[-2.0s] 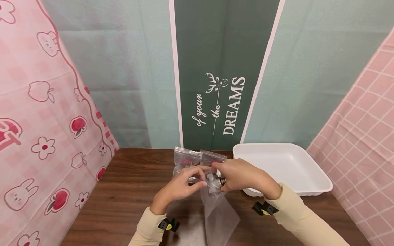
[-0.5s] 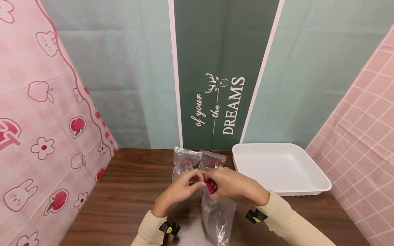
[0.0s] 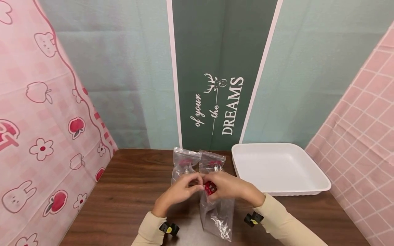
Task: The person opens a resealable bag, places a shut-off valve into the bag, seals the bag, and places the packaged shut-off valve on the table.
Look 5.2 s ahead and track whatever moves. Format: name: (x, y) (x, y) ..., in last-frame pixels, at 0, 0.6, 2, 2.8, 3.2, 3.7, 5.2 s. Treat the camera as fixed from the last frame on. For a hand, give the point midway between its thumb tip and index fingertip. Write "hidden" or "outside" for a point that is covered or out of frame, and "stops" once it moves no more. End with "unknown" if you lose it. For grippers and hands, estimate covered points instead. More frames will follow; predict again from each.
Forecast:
clear resealable plastic bag: (217, 210) (217, 210) (218, 209) (219, 210) (221, 209) (223, 207) (223, 206)
metal shut-off valve with red handwheel: (211, 192) (212, 192) (219, 194) (220, 194) (218, 193) (215, 193) (216, 199)
left hand: (207, 190) (206, 190) (210, 190) (219, 180) (217, 186) (210, 187) (211, 186)
right hand: (210, 194) (208, 191) (228, 186) (231, 189) (227, 188) (225, 191) (225, 196)

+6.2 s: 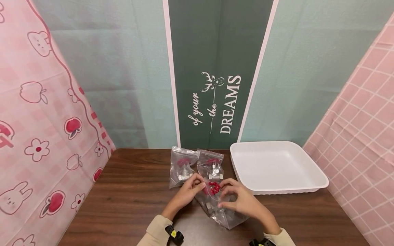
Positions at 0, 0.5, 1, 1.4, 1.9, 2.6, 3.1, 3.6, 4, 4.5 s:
clear resealable plastic bag: (222, 204) (221, 203) (219, 202) (217, 200) (213, 197) (211, 194) (210, 193) stops
metal shut-off valve with red handwheel: (215, 197) (213, 197) (210, 196) (210, 195) (208, 195) stops
left hand: (208, 186) (205, 187) (201, 185) (199, 183) (195, 182) (193, 181) stops
right hand: (223, 203) (226, 199) (225, 199) (226, 197) (226, 192) (226, 189) (227, 188) (228, 186) stops

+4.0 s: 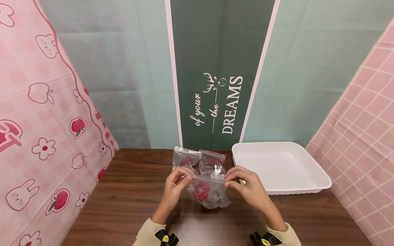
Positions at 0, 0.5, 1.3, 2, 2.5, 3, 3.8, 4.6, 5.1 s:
clear resealable plastic bag: (209, 191) (209, 191) (210, 191) (210, 192) (208, 193) (207, 193) (201, 197) (205, 195) (204, 195)
metal shut-off valve with red handwheel: (207, 195) (207, 195) (207, 195) (206, 198) (204, 201) (204, 201) (200, 203) (202, 201) (201, 200)
right hand: (230, 185) (231, 185) (233, 184) (234, 181) (233, 179) (227, 174) (198, 177) (207, 178) (205, 177)

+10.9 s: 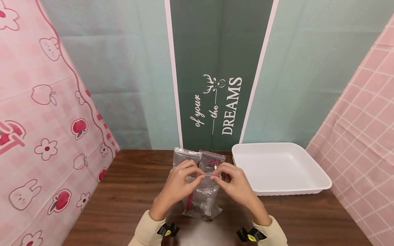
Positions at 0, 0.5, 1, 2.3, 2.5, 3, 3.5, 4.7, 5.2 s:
clear resealable plastic bag: (201, 196) (200, 196) (200, 196) (196, 194) (196, 193) (194, 187) (188, 179) (165, 167) (161, 168)
metal shut-off valve with red handwheel: (198, 204) (198, 204) (198, 204) (198, 203) (198, 204) (196, 202) (190, 196) (168, 184) (162, 183)
left hand: (208, 178) (210, 178) (202, 176) (198, 200) (198, 205) (197, 203) (189, 197) (161, 181) (157, 180)
right hand: (215, 180) (216, 181) (214, 179) (205, 207) (205, 207) (206, 207) (201, 197) (178, 187) (172, 185)

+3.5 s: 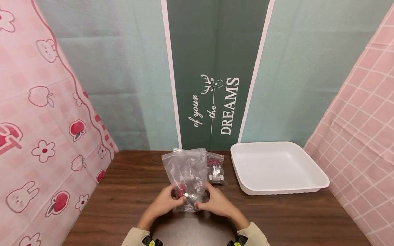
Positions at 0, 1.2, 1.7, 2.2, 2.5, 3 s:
clear resealable plastic bag: (187, 179) (163, 167) (160, 169) (159, 166) stops
metal shut-off valve with red handwheel: (189, 196) (166, 184) (160, 183) (158, 180) (158, 178) (158, 175)
left hand: (188, 197) (160, 181) (155, 181) (152, 176) (151, 174) (150, 172)
right hand: (200, 197) (177, 187) (171, 186) (166, 182) (166, 179) (165, 177)

